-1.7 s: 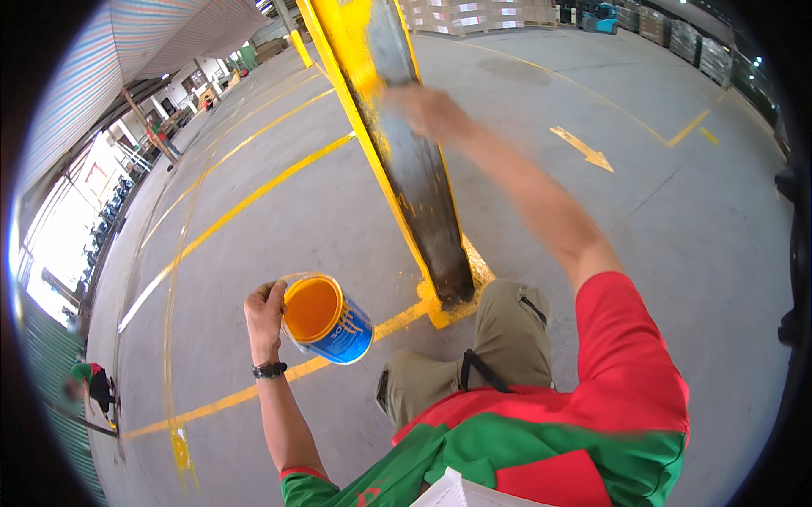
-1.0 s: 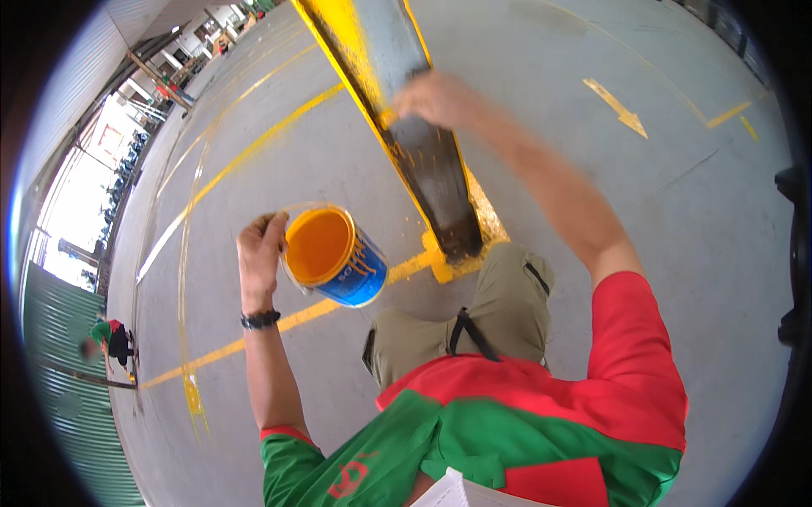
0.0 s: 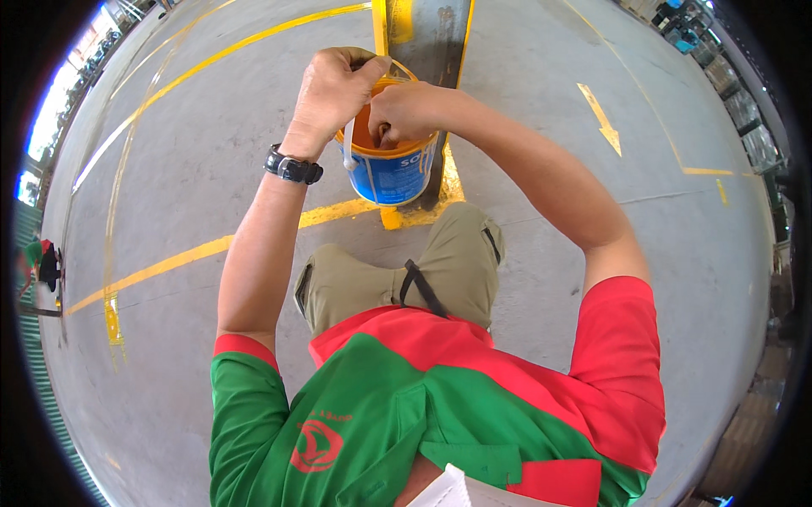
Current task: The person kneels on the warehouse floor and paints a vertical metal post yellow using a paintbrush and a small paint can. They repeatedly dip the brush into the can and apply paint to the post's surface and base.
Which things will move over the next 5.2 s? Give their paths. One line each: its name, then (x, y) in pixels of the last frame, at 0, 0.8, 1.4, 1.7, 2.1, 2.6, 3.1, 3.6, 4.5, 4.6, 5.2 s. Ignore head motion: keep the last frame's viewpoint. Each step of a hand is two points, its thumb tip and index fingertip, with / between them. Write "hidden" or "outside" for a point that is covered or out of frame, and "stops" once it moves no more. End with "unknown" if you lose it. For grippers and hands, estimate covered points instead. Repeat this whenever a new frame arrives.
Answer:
blue can of yellow paint: (387, 152) (369, 117) (372, 116) (366, 110) (305, 154) (244, 255) (259, 301) (268, 302) stops
wooden-handled paintbrush: (383, 128) (413, 66) (420, 76) (472, 1) outside outside outside outside hidden outside hidden
left hand: (383, 59)/(374, 67) (364, 18)/(352, 34) (362, 10)/(349, 23) (349, 11)/(340, 29) (250, 100)/(252, 112) (209, 234)/(214, 240) (223, 287)/(228, 292) (235, 296)/(241, 299) (240, 306)/(242, 308) stops
right hand: (391, 138)/(381, 139) (457, 99)/(448, 81) (480, 57)/(466, 66) (517, 5)/outside outside outside outside outside unknown

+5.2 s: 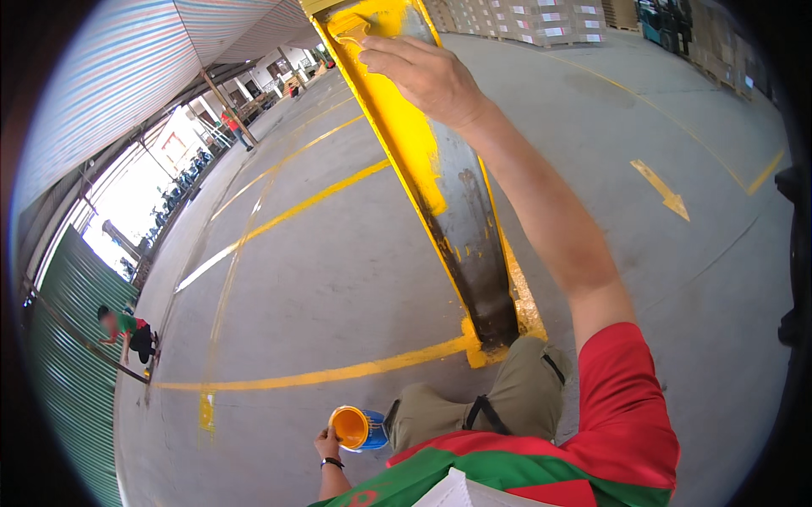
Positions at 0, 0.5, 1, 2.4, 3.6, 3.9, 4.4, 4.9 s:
wooden-handled paintbrush: (359, 39) (354, 48) (356, 41) (370, 35) (349, 39) (354, 34) (370, 26) (386, 20)
right hand: (386, 68)/(370, 58) (384, 72)/(366, 62) (382, 72)/(362, 61) (395, 63)/(379, 54) (380, 68)/(360, 56) (381, 64)/(363, 52) (395, 58)/(380, 48) (410, 49)/(396, 38)

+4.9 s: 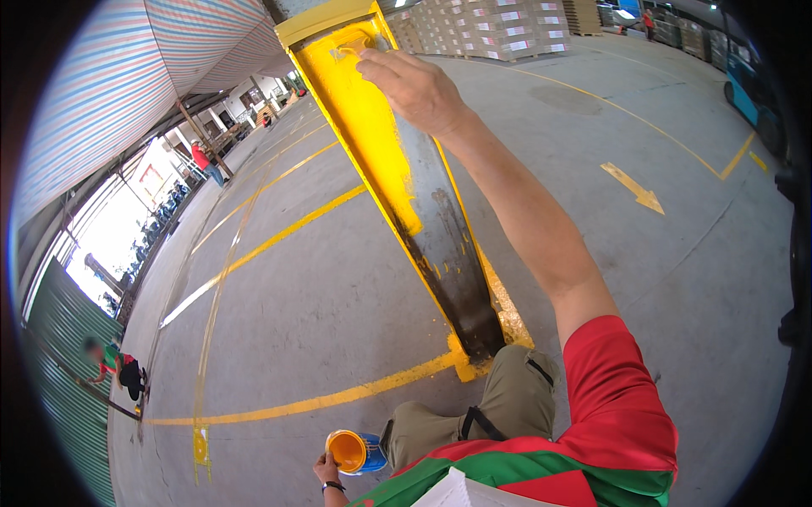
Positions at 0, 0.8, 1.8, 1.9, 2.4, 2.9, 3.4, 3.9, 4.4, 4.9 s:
wooden-handled paintbrush: (357, 49) (359, 50) (392, 99) (382, 60) (393, 118) (381, 127) (390, 137) (383, 62) (415, 148) (433, 216)
left hand: (328, 451)/(330, 451) (328, 449)/(331, 449) (332, 449)/(336, 449) (330, 449)/(335, 451) (322, 436)/(328, 438) (331, 431)/(334, 432) (337, 438)/(341, 439) (334, 445)/(338, 446) (335, 421)/(340, 422) (327, 447)/(332, 447)
right hand: (380, 77)/(366, 67) (383, 83)/(367, 71) (416, 89)/(397, 78) (408, 48)/(393, 41) (413, 107)/(402, 99) (398, 131)/(389, 120) (417, 147)/(408, 140) (418, 83)/(404, 77) (424, 146)/(420, 141) (446, 223)/(439, 211)

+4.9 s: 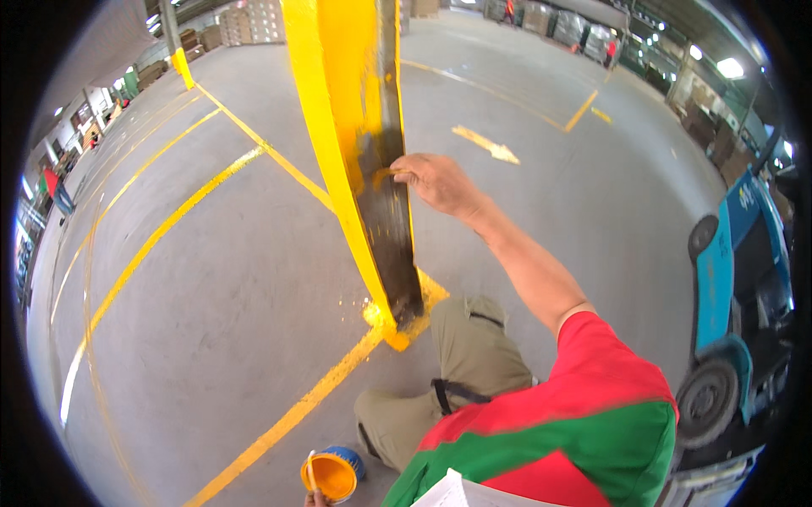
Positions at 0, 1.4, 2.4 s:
blue can of yellow paint: (332, 474) (285, 471) (331, 368)
wooden-handled paintbrush: (387, 172) (377, 7) (372, 238)
left hand: (315, 484)/(316, 481) (251, 476)/(257, 474) (284, 336)/(284, 339)
right hand: (403, 178)/(394, 167) (397, 28)/(389, 18) (395, 219)/(383, 205)

